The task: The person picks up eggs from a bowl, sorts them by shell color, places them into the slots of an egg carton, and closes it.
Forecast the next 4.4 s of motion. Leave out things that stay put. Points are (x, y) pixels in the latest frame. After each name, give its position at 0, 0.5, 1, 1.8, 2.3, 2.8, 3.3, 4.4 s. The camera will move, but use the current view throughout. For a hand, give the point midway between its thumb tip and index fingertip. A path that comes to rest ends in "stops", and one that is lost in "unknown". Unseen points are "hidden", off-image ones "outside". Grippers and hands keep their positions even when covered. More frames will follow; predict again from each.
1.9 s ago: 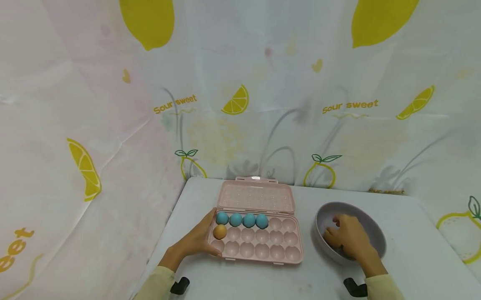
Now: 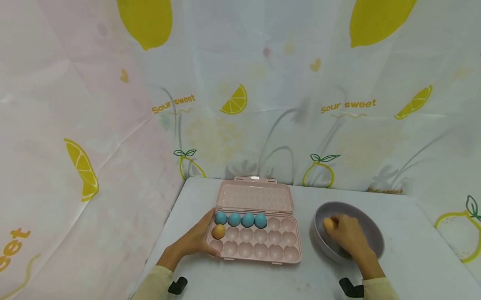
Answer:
brown egg: (328, 224) (317, 211) (284, 214) (245, 222) (236, 227) (234, 230) stops
right hand: (327, 228) (311, 210) (276, 216) (238, 223) (229, 228) (226, 231) (225, 232) (280, 209)

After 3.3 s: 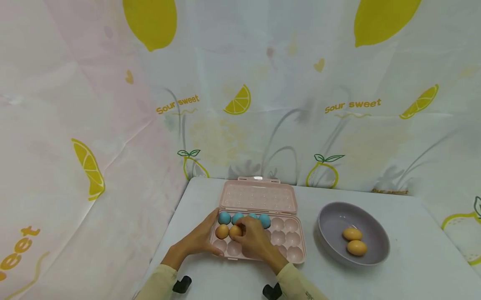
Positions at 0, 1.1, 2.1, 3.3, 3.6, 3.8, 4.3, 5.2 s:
brown egg: (352, 234) (352, 234) hidden (346, 229) (338, 219) (329, 213) (303, 206) (266, 216)
right hand: (229, 231) (284, 209) (339, 225) (342, 227) (332, 220) (323, 214) (296, 206) (260, 217)

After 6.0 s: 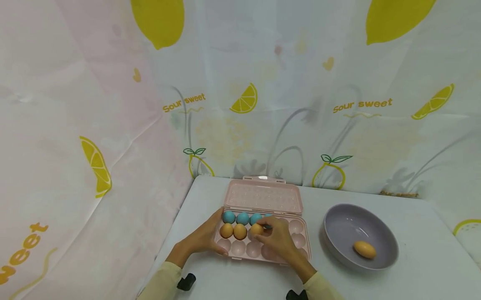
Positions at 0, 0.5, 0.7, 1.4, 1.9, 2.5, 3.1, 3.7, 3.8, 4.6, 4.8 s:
brown egg: (365, 249) (365, 249) (365, 249) (365, 249) (365, 249) hidden hidden hidden hidden (349, 234) (343, 226)
right hand: (251, 231) (249, 235) (249, 236) (255, 229) (291, 213) (332, 223) (354, 241) (358, 249) (357, 248) (345, 238) (340, 231)

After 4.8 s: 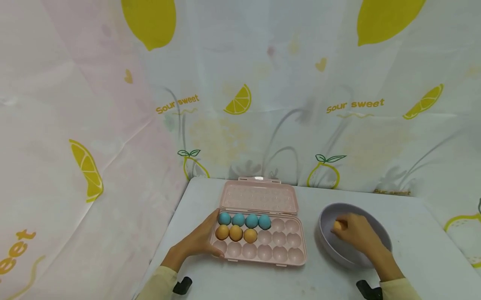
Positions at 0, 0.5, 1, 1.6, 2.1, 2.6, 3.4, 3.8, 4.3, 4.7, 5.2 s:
brown egg: (337, 226) (314, 213) (295, 213) (276, 221) (268, 227) (265, 231) (264, 235) stops
right hand: (335, 231) (307, 213) (288, 213) (268, 223) (261, 227) (259, 231) (257, 235) (257, 235) (256, 236) (257, 232) (277, 198)

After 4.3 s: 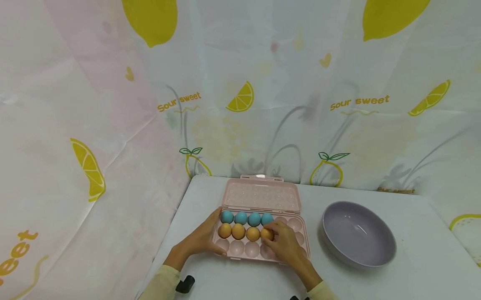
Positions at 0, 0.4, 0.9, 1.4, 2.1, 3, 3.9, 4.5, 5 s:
right hand: (258, 234) (260, 230) (280, 197) (291, 187) (294, 195) (296, 187) (301, 182) (304, 179) (307, 180)

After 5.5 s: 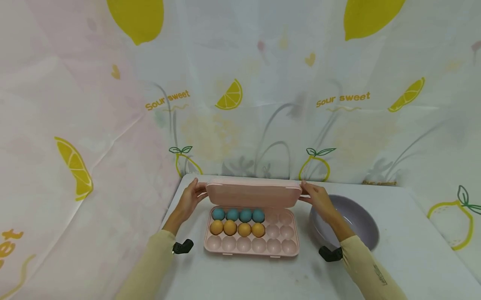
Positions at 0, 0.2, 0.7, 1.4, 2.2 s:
pink egg carton with hinged lid: (253, 217) (252, 220) (252, 227) (252, 231) (251, 231)
left hand: (200, 182) (203, 188) (211, 210) (215, 238) (223, 246)
right hand: (295, 184) (293, 192) (282, 221) (274, 253) (270, 251)

